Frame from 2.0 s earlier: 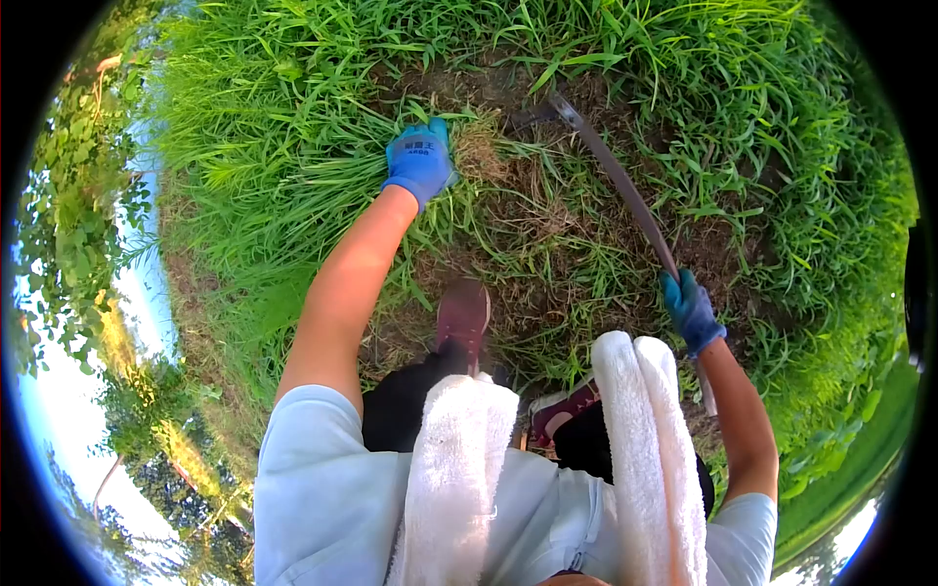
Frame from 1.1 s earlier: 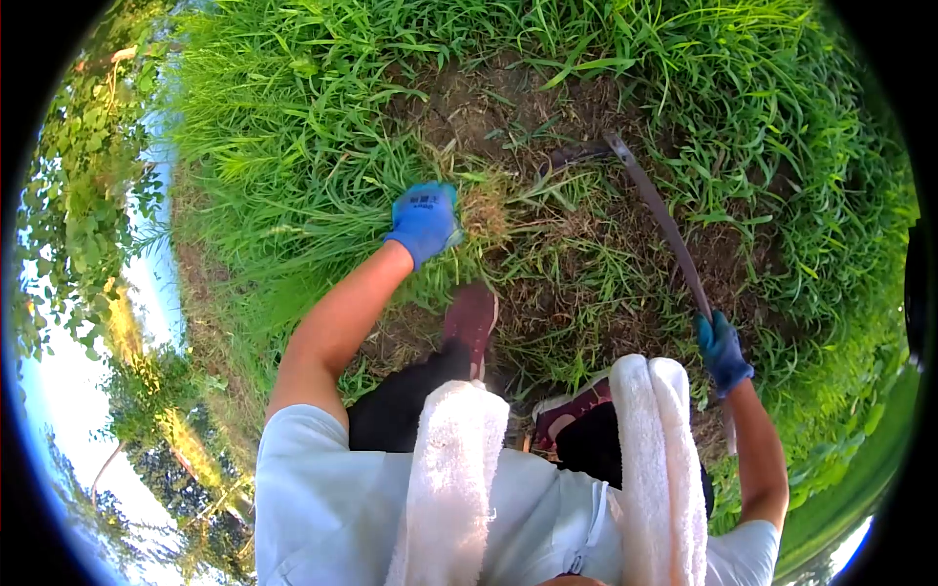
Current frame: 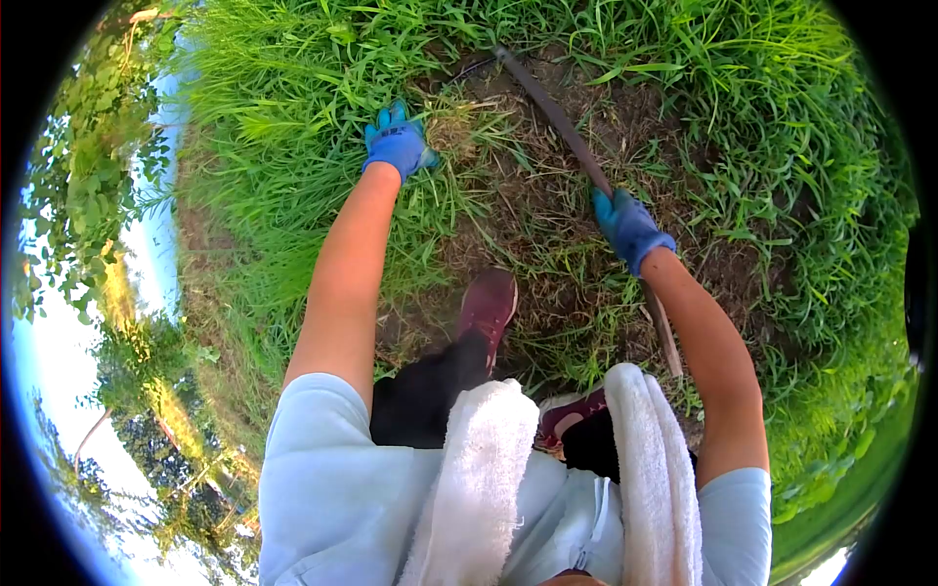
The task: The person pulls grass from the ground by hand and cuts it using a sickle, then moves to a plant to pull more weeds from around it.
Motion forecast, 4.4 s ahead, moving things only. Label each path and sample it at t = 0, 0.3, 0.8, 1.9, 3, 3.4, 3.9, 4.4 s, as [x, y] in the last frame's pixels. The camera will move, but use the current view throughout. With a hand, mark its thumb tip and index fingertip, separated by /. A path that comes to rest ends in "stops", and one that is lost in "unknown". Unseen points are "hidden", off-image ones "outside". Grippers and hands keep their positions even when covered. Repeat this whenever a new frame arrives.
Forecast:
long-handled sickle: [569, 135] [534, 152] [590, 163] [552, 185] [695, 239] [705, 340] [691, 327] [680, 329]
large grass clump with roots: [374, 154] [378, 161] [388, 221] [399, 215] [303, 379] [293, 379] stops
left hand: [420, 153]/[413, 117] [435, 157]/[421, 134] [442, 221]/[440, 184] [448, 221]/[426, 187] [288, 419]/[258, 412] [358, 377]/[357, 369] [466, 227]/[461, 186] [497, 266]/[500, 259]
right hand: [598, 199]/[614, 209] [583, 223]/[600, 229] [628, 247]/[639, 255] [600, 258]/[615, 262] [710, 358]/[712, 357] [728, 459]/[744, 460] [740, 436]/[759, 442] [732, 436]/[752, 439]

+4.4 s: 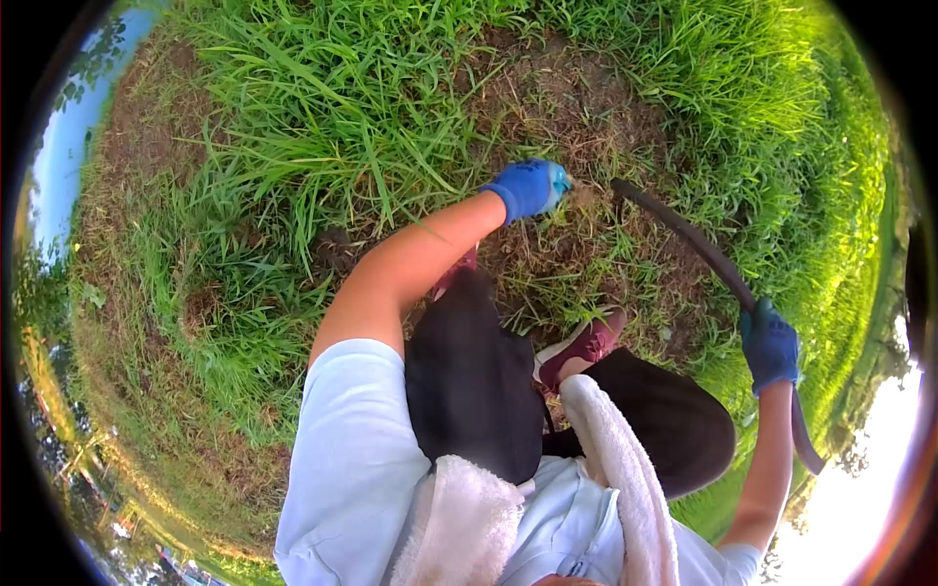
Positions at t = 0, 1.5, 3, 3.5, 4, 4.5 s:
long-handled sickle: [703, 246] [601, 186] [566, 225] [619, 240] [488, 155] [510, 151]
bunch of long grass: [564, 201] [512, 157] [451, 184] [495, 170] [351, 142] [342, 164]
left hand: [559, 186]/[553, 184] [516, 178]/[507, 177] [454, 190]/[446, 184] [486, 189]/[482, 176] [399, 136]/[398, 136] [392, 162]/[402, 144]
right hand: [748, 313]/[760, 314] [615, 268]/[615, 274] [610, 292]/[618, 292] [660, 309]/[662, 305] [526, 209]/[539, 214] [551, 214]/[563, 220]

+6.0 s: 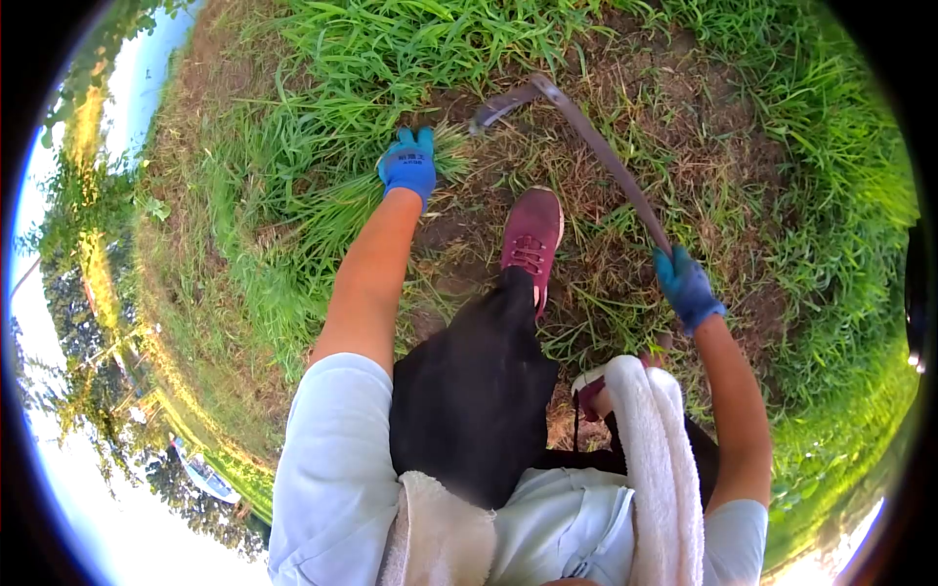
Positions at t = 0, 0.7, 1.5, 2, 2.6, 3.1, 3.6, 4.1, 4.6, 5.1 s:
long-handled sickle: [613, 166] [543, 161] [587, 170] [728, 211] [739, 365] [682, 398] [713, 367] [731, 323] [711, 361] [692, 357]
bunch of long grass: [384, 179] [388, 185] [436, 191] [284, 214] hidden hidden hidden hidden hidden hidden
left hand: [418, 155]/[417, 133] [429, 167]/[425, 161] [444, 199]/[441, 194] [286, 245]/[275, 241] [514, 225]/[514, 209] [522, 213]/[524, 194] [782, 377]/[804, 327] [660, 467]/[682, 444] [693, 441]/[700, 422] [721, 424]/[725, 405]
right hand: [659, 254]/[670, 257] [600, 229]/[617, 234] [652, 233]/[664, 230] [755, 326]/[756, 329] [696, 479]/[700, 468] [628, 448]/[615, 446] [668, 439]/[664, 433] [625, 421]/[633, 417] [638, 451]/[641, 443] [714, 429]/[717, 441]

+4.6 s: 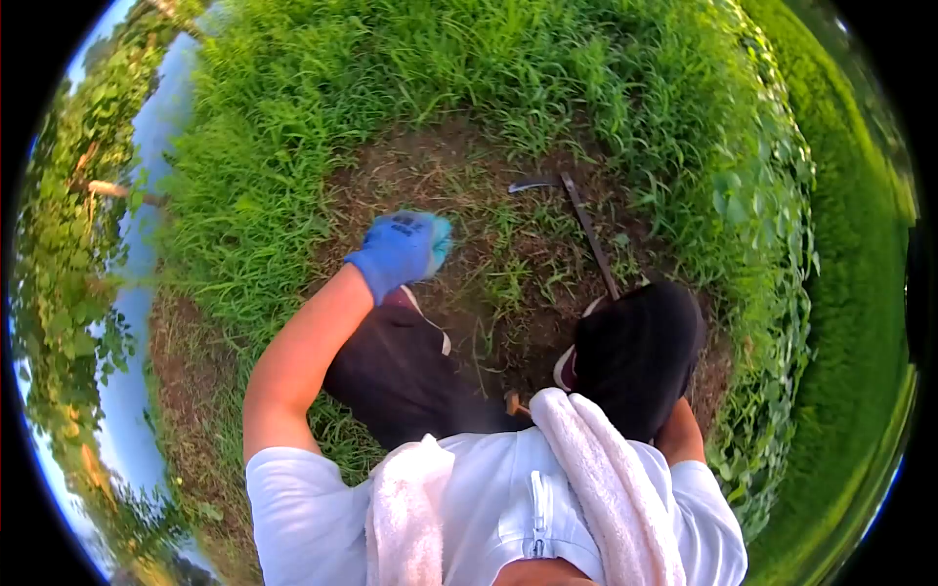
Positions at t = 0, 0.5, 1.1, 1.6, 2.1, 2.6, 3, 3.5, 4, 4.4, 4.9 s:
thick bunch of leafy weeds: hidden hidden hidden [648, 208] [655, 221] [650, 334] [683, 227] [691, 244] [683, 242] [681, 239] [648, 283]
left hand: [442, 246]/[437, 239] [500, 227]/[495, 222] [504, 222]/[497, 219] [470, 237]/[466, 235] [455, 243]/[450, 241] [467, 234]/[465, 234] [474, 227]/[471, 227] [465, 229]/[462, 228] [462, 229]/[458, 229] [465, 226]/[461, 225] [475, 222]/[470, 222]
right hand: [624, 336]/[629, 333] [668, 257]/[691, 259] [672, 274]/[666, 277] [661, 226]/[667, 212] [656, 233]/[658, 224] [662, 346]/[665, 339] [678, 246]/[685, 247] [692, 246]/[696, 241] [692, 248]/[694, 244] [693, 243]/[693, 241] [665, 281]/[665, 271]

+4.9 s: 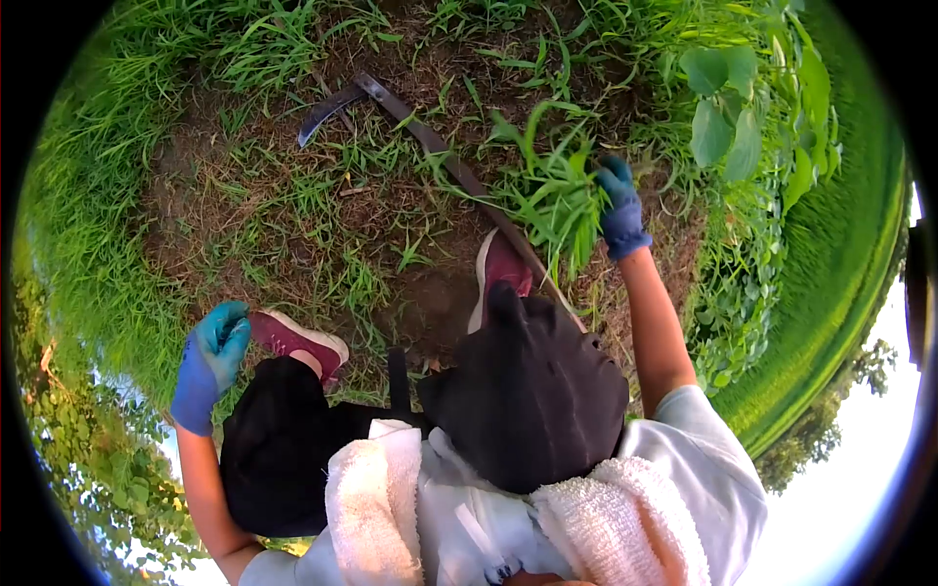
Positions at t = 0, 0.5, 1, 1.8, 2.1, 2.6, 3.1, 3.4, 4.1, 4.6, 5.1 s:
thick bunch of leafy weeds: [564, 198] [554, 137] [605, 101] [609, 107] [594, 171] [636, 77] [632, 75] [621, 63] [403, 182] [444, 140] [440, 139]
left hand: [243, 328]/[244, 311] [234, 357]/[233, 339] [233, 356]/[232, 339] [236, 355]/[235, 338] [234, 347]/[233, 332] [238, 345]/[236, 330] [241, 337]/[239, 322] [236, 337]/[234, 320] [470, 190]/[482, 187] [454, 180]/[451, 176] [445, 177]/[447, 177]
right hand: [593, 188]/[593, 172] [561, 178]/[566, 148] [631, 122]/[644, 112] [638, 137]/[647, 134] [633, 173]/[635, 153] [648, 95]/[656, 77] [644, 94]/[653, 77] [628, 97]/[640, 95] [466, 240]/[465, 223] [657, 73]/[659, 69] [667, 60]/[670, 56]

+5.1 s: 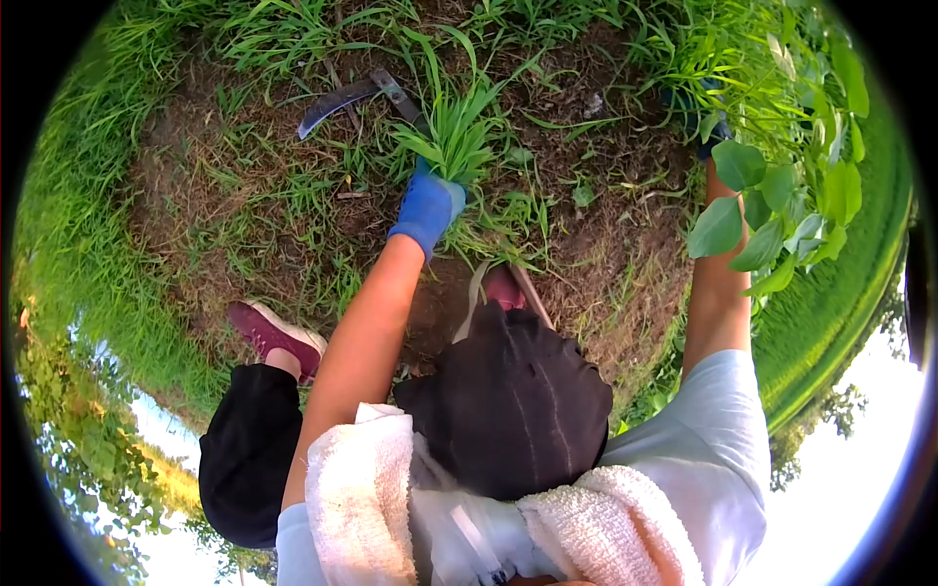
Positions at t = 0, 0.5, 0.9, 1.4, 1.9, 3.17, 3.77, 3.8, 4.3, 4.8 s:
thick bunch of leafy weeds: [451, 146] [448, 147] [449, 146] [448, 144] [452, 144] [445, 141] [424, 139] [424, 140] [411, 139] [406, 141]
small bunch of leafy weeds: hidden [680, 63] [685, 108] [638, 78] [667, 36] [532, 197] [597, 196] [610, 182] hidden hidden
left hand: [450, 189]/[452, 187] [452, 191]/[445, 184] [442, 195]/[443, 195] [458, 191]/[452, 173] [444, 195]/[447, 187] [456, 191]/[457, 182] [443, 192]/[435, 196] [443, 192]/[436, 197] [430, 186]/[424, 183] [430, 189]/[422, 181]
right hand: [702, 105]/[704, 100] [705, 101]/[706, 96] [677, 134]/[679, 127] [626, 98]/[641, 98] [630, 54]/[630, 56] [579, 212]/[586, 177] [624, 210]/[632, 194] [639, 199]/[648, 182] [683, 179]/[686, 182] [687, 198]/[701, 189]

